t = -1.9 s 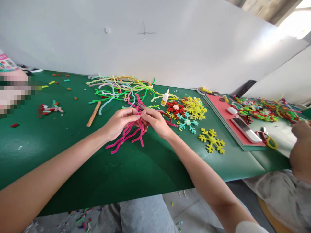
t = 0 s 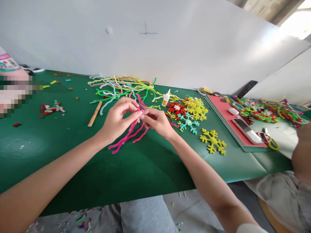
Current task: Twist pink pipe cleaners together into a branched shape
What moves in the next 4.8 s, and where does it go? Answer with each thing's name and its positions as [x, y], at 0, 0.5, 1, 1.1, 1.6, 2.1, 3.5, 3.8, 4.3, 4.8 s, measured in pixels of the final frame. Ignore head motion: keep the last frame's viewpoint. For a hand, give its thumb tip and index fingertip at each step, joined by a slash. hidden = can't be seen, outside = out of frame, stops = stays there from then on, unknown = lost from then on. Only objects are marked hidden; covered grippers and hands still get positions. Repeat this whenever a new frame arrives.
left hand: [141, 112]/[138, 115] [141, 116]/[140, 117] [141, 116]/[141, 118] [141, 116]/[141, 119] [136, 114]/[137, 115] [133, 118]/[138, 114] [135, 120]/[140, 120] [136, 121]/[140, 121] [141, 115]/[137, 119] [141, 113]/[141, 116]
right hand: [140, 116]/[142, 119] [143, 116]/[145, 122] [142, 116]/[145, 123] [141, 116]/[145, 123] [145, 109]/[146, 122] [142, 119]/[144, 126] [142, 119]/[144, 124] [141, 121]/[140, 123] [143, 117]/[146, 118] [144, 116]/[146, 118]

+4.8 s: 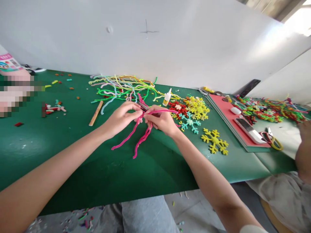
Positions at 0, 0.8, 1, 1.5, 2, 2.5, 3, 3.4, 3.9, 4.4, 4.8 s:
left hand: [142, 112]/[142, 115] [142, 116]/[139, 122] [140, 116]/[140, 121] [141, 118]/[140, 121] [142, 117]/[140, 122] [140, 119]/[142, 120] [144, 118]/[140, 123] [144, 115]/[141, 118] [140, 109]/[137, 114] [143, 113]/[139, 114] [139, 110]/[134, 113]
right hand: [145, 115]/[147, 117] [144, 119]/[148, 120] [142, 119]/[146, 121] [144, 118]/[148, 120] [143, 119]/[147, 120] [145, 117]/[149, 119] [144, 119]/[151, 121] [144, 113]/[148, 117] [140, 114]/[143, 119] [139, 115]/[139, 119] [152, 105]/[152, 105]

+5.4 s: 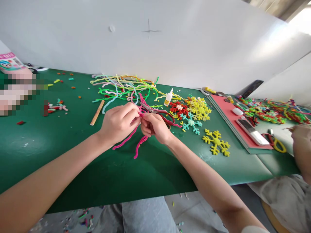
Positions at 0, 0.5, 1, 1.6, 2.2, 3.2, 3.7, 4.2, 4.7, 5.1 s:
pink pipe cleaner bunch: [141, 118] [142, 120] [144, 120] stops
left hand: [138, 117]/[137, 120] [140, 116]/[138, 120] [142, 116]/[142, 116] [142, 115]/[142, 118] [142, 118]/[142, 122] [145, 114]/[144, 116] [143, 114]/[142, 118] stops
right hand: [142, 115]/[148, 125] [143, 117]/[151, 125] [147, 115]/[148, 119] [147, 115]/[146, 119] [147, 118]/[150, 124] [147, 117]/[154, 124] [146, 111]/[150, 121] [147, 112]/[151, 120] [145, 115]/[149, 122] [146, 112]/[147, 119]

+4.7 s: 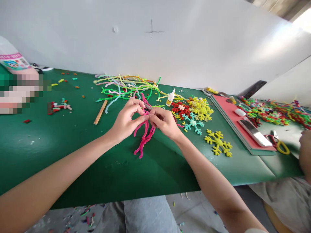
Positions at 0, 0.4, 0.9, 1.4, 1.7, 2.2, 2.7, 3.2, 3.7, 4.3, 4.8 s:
left hand: [150, 116]/[143, 118] [149, 114]/[144, 117] [144, 106]/[147, 110] [146, 111]/[142, 116] [147, 119]/[144, 121] [148, 115]/[144, 117] [147, 116]/[146, 117] [146, 117]/[146, 121] [149, 115]/[145, 118] [148, 114]/[145, 117] [147, 112]/[143, 116]
right hand: [148, 115]/[152, 122] [149, 112]/[151, 119] [150, 114]/[153, 121] [150, 110]/[149, 119] [147, 115]/[150, 120] [148, 113]/[151, 119] [151, 108]/[153, 117] [149, 114]/[151, 120] [150, 109]/[151, 115] [148, 112]/[149, 118] [145, 116]/[146, 118]

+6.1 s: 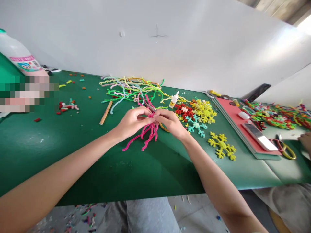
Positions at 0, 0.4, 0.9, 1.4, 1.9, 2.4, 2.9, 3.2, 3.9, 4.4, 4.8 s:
pink pipe cleaner bunch: [153, 124] [153, 125] [153, 125] [153, 123] [149, 120] [147, 119] [147, 118] [144, 113] [144, 113] [150, 119] [150, 119]
left hand: [157, 119]/[156, 120] [157, 123]/[153, 125] [158, 121]/[151, 124] [157, 119]/[152, 122] [147, 104]/[150, 113] [151, 112]/[149, 114] [149, 109]/[146, 111] [141, 102]/[138, 102] [142, 102]/[140, 102] [155, 115]/[152, 117] [153, 114]/[149, 119]
right hand: [153, 116]/[157, 124] [154, 120]/[160, 128] [153, 117]/[155, 119] [153, 113]/[155, 117] [148, 117]/[150, 122] [145, 120]/[146, 120] [147, 123]/[148, 130] [147, 122]/[149, 129] [150, 130]/[154, 135] [152, 120]/[153, 123] [151, 117]/[152, 122]

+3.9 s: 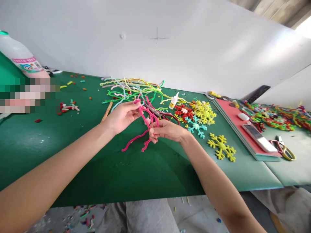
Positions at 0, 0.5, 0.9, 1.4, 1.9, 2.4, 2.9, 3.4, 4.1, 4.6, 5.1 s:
pink pipe cleaner bunch: [144, 114] [150, 120] [149, 120] [151, 121] [151, 120] [152, 121] [151, 121] [152, 121] [152, 121] [151, 124] [152, 124]
left hand: [142, 103]/[140, 103] [154, 116]/[152, 118] [153, 115]/[149, 120] [155, 119]/[151, 123] [154, 119]/[152, 122] [155, 118]/[152, 120] [155, 118]/[153, 120] [154, 117]/[151, 122] [153, 118]/[152, 121] [155, 121]/[150, 125] [152, 123]/[149, 127]
right hand: [150, 131]/[154, 136] [151, 121]/[152, 124] [151, 118]/[152, 123] [155, 117]/[154, 119] [155, 115]/[155, 118] [154, 119]/[154, 122] [154, 115]/[156, 119] [154, 114]/[155, 118] [155, 116]/[153, 116] [152, 121]/[153, 124] [154, 124]/[161, 125]

